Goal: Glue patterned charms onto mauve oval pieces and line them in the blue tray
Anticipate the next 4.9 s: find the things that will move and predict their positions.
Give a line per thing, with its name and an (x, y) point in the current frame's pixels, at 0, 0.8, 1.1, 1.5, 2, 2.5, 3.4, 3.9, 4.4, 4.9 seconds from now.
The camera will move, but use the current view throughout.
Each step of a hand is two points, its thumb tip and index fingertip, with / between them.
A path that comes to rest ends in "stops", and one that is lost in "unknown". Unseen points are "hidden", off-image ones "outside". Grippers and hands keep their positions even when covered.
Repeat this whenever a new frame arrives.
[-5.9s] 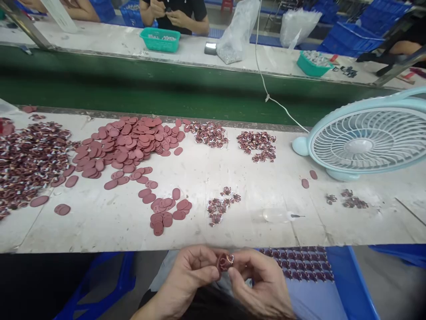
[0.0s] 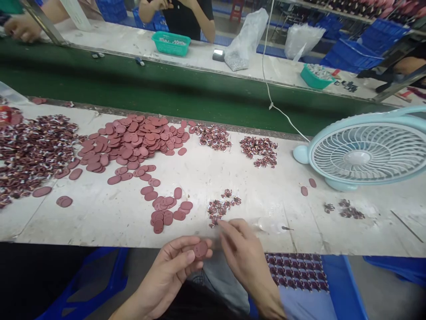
translucent glue bottle: (269, 227) (269, 227) (269, 227) (269, 227) (269, 227) (269, 227) (269, 227) (269, 227) (269, 227) (281, 250)
mauve oval piece: (200, 250) (217, 260) (219, 261) (220, 259) (220, 258) (229, 261) (270, 312) (264, 304) hidden hidden
patterned charm: hidden (223, 260) (223, 260) (224, 257) (224, 257) (236, 257) (271, 314) (266, 305) hidden hidden
left hand: (198, 250)/(199, 243) (217, 266)/(211, 257) (219, 267)/(214, 268) (219, 266)/(216, 267) (218, 266)/(216, 268) (212, 262)/(214, 254) unknown
right hand: (224, 239)/(217, 225) (222, 269)/(220, 262) (222, 265)/(223, 268) (222, 260)/(223, 265) (223, 261)/(223, 266) (238, 261)/(236, 260) (271, 314)/(268, 315) (262, 301)/(261, 303) (311, 281)/(270, 270) (294, 245)/(269, 235)

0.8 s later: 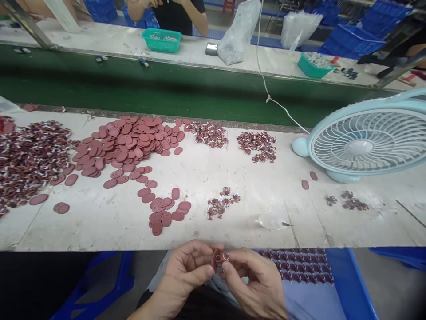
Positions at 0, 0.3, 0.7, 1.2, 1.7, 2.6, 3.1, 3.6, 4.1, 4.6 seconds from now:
translucent glue bottle: (272, 220) (272, 220) (272, 220) (272, 220) (272, 220) (272, 220) (272, 220) (272, 220) (281, 247) (277, 256)
mauve oval piece: (216, 260) (218, 260) (220, 258) (219, 258) (228, 260) (274, 307) (268, 299) hidden hidden hidden
patterned charm: (222, 259) (222, 259) (224, 256) (224, 256) (236, 255) (276, 308) (270, 300) hidden hidden hidden
mauve oval piece: hidden hidden hidden hidden hidden hidden hidden (208, 258) (216, 258) (228, 263)
left hand: (216, 266)/(210, 256) (218, 267)/(213, 268) (218, 265)/(216, 266) (218, 265)/(216, 268) (211, 262)/(213, 254) unknown
right hand: (222, 268)/(219, 262) (221, 264)/(222, 267) (222, 259)/(222, 264) (222, 260)/(223, 265) (237, 259)/(235, 258) (275, 308)/(273, 310) (266, 296)/(265, 298) (314, 276)/(271, 266) (294, 240)/(269, 232) (282, 252)/(262, 243)

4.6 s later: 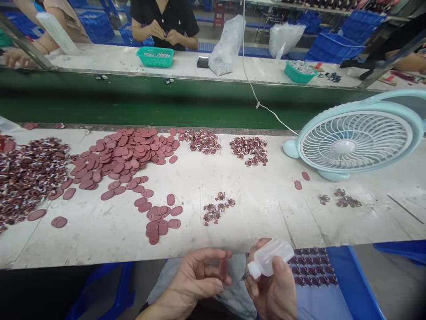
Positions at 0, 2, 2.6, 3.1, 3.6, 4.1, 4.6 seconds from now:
translucent glue bottle: (272, 258) (273, 271) (265, 223) stops
mauve oval piece: (223, 268) (222, 269) (191, 259) (190, 257) (210, 263) stops
patterned charm: hidden hidden hidden (218, 234) (214, 263) stops
left hand: (227, 287)/(224, 257) (227, 277)/(224, 259) (190, 254)/(195, 248) (190, 254)/(193, 248) (210, 269)/(208, 257) (213, 269)/(210, 272) (213, 269)/(210, 271)
right hand: (276, 254)/(257, 246) (275, 262)/(261, 250) (228, 237)/(219, 226) (223, 240)/(218, 236) (217, 271)/(211, 262) (218, 267)/(214, 261) (219, 268)/(215, 263)

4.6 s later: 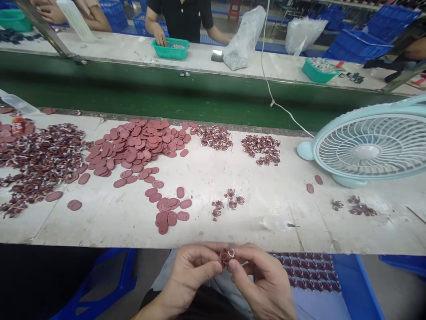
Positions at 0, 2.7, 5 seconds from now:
translucent glue bottle: (276, 223) (276, 223) (295, 263)
mauve oval piece: (224, 257) (280, 299) hidden
patterned charm: (228, 255) (280, 298) hidden
mauve oval piece: hidden (203, 243) (227, 263)
left hand: (223, 264)/(220, 265) (204, 236)/(202, 231) (226, 262)/(229, 252)
right hand: (229, 263)/(225, 257) (298, 299)/(295, 302) (293, 257)/(277, 244)

